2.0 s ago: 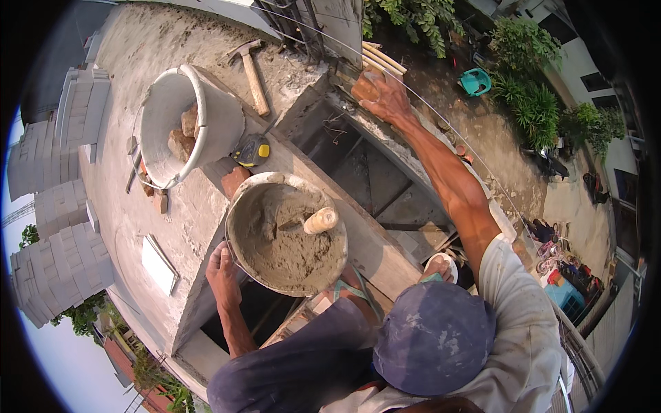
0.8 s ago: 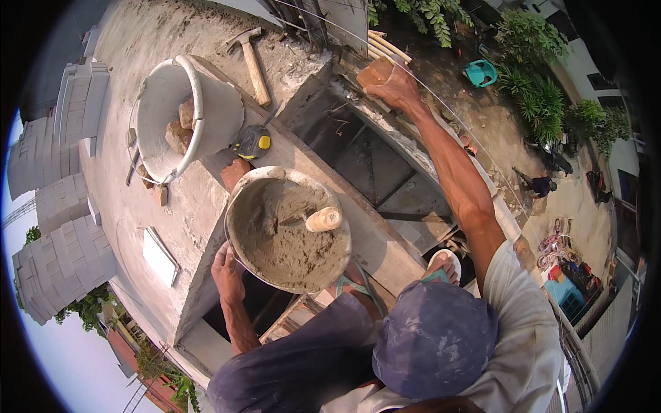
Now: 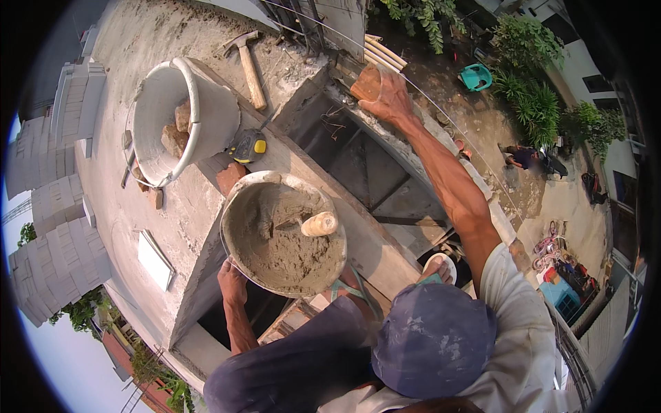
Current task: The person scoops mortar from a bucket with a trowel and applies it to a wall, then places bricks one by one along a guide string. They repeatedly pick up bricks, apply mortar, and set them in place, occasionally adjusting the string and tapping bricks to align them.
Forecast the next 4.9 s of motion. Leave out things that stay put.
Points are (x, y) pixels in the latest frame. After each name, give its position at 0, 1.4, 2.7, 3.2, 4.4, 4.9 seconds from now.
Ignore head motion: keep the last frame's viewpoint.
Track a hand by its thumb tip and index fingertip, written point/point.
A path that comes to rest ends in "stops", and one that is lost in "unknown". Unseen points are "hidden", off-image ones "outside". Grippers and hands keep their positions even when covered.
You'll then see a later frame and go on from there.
small reddish brick piece: (231, 178) (231, 178) (231, 178) (231, 178) (214, 187) (235, 155)
left hand: (236, 255)/(241, 252) (259, 297)/(256, 292) (254, 254)/(254, 249) (206, 228)/(208, 226) (225, 203)/(207, 176) (240, 185)/(228, 141)
right hand: (364, 103)/(380, 66) (370, 90)/(372, 73) (383, 164)/(385, 134) (454, 100)/(448, 59) outside outside

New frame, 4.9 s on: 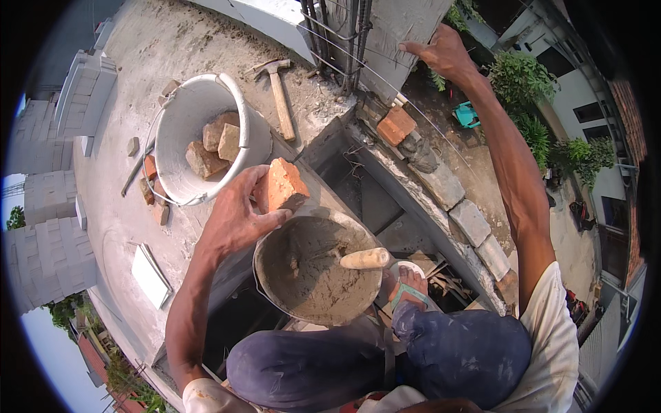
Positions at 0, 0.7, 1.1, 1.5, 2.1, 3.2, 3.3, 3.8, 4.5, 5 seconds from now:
small reddish brick piece: (281, 187) (237, 217) (254, 215) hidden hidden hidden hidden hidden (250, 222) (250, 222)
left hand: (286, 217)/(270, 172) (244, 236)/(225, 214) (259, 232)/(241, 207) (261, 203)/(273, 188) (342, 4)/(341, 5) (325, 96)/(308, 90) (333, 109)/(318, 99) (341, 64)/(337, 67) (351, 60)/(349, 63) (353, 78)/(344, 78)
right hand: (400, 48)/(409, 32) (428, 56)/(433, 37) (420, 57)/(427, 41) (422, 56)/(429, 35) (418, 55)/(423, 35) (419, 43)/(422, 31) (421, 45)/(424, 35) (418, 42)/(420, 30) (416, 38)/(419, 26) (417, 42)/(418, 34)

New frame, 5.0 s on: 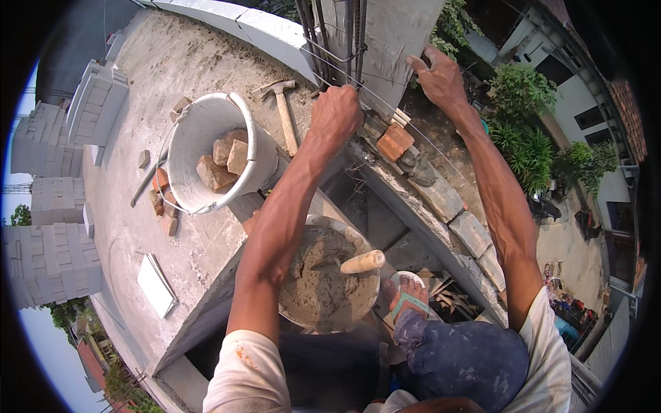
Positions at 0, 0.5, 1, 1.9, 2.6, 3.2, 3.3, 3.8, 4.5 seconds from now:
left hand: (353, 96)/(345, 96) (318, 79)/(312, 73) (326, 56)/(335, 59) (323, 66)/(329, 76) (349, 109)/(352, 119) (331, 101)/(336, 111) (336, 102)/(340, 115) (366, 96)/(373, 112) (336, 57)/(335, 57)
right hand: (410, 59)/(412, 51) (407, 58)/(409, 45) (409, 58)/(414, 46) (403, 57)/(410, 48) (408, 58)/(414, 50) (411, 57)/(421, 49) (410, 58)/(420, 48) (411, 85)/(418, 67) (437, 88)/(424, 72)

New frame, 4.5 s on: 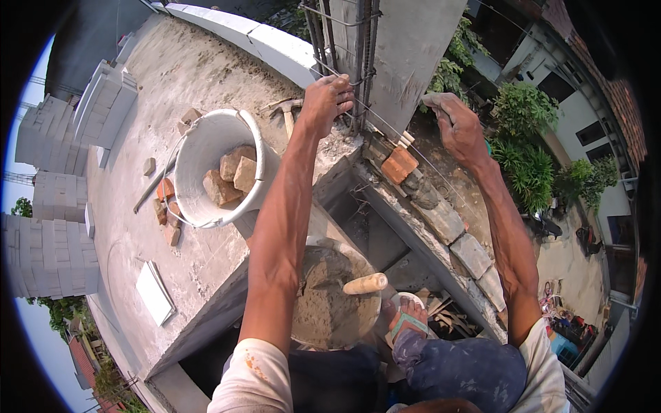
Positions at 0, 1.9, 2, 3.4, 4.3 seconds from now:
left hand: (341, 79)/(340, 78) (291, 29)/(301, 24) (288, 26)/(297, 21) outside/(338, 3) (351, 2)/(339, 7)
right hand: (440, 113)/(427, 97) (461, 61)/(457, 42) (460, 57)/(457, 39) (346, 10)/outside (326, 37)/(322, 1)

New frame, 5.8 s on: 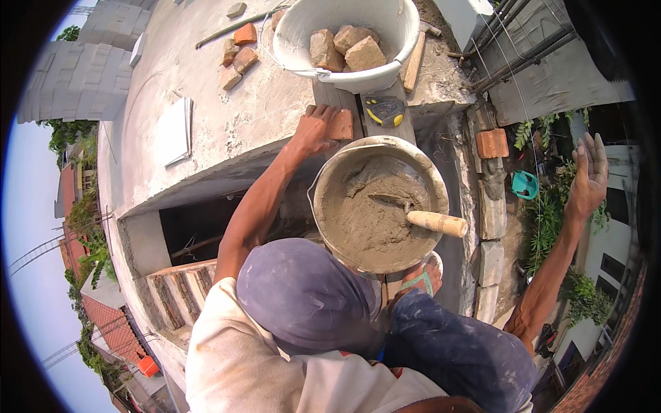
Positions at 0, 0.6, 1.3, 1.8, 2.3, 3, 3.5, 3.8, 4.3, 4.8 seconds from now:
bright orange broken brick: (245, 34) (245, 34) (245, 34) (245, 34) (245, 34) (245, 34) (246, 35) (248, 31) outside (488, 137)
left hand: (330, 145)/(336, 106) (312, 43)/(310, 31) (295, 25)/(280, 16) (290, 125)/(270, 118) (297, 125)/(255, 129) (308, 129)/(266, 131) (309, 131)/(266, 132) (308, 129)/(265, 130) (298, 127)/(258, 124) (351, 64)/(355, 91)
right hand: (583, 146)/(595, 135) (584, 145)/(594, 132) (536, 144)/(546, 115) (354, 127)/(338, 113) (262, 108)/(265, 102) (258, 47)/(267, 34) (257, 39)/(266, 34) (251, 21)/(258, 22) outside (492, 171)/(490, 157)

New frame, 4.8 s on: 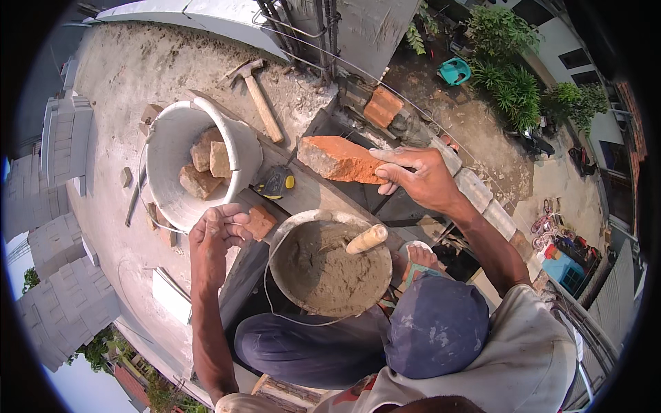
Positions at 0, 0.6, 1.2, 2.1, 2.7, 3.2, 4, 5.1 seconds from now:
bright orange broken brick: (343, 160) (345, 116) (349, 92) (312, 142) (325, 129) (276, 110) stops
gray-brown mortar-stained brick piece: hidden hidden hidden hidden hidden (172, 185) (350, 110) (356, 104)
left hand: (209, 209)/(233, 211) (329, 121)/(329, 124) (336, 99)/(338, 101) (222, 168)/(217, 153) (210, 164)/(199, 136) (143, 208)/(175, 164) (337, 114)/(341, 116) (338, 108)/(345, 107)
right hand: (378, 171)/(369, 155) (390, 97)/(395, 82) (378, 63)/(390, 44) (349, 125)/(343, 124) (342, 122)/(345, 126) (283, 118)/(292, 119) (377, 126)/(376, 121) (407, 154)/(405, 146)

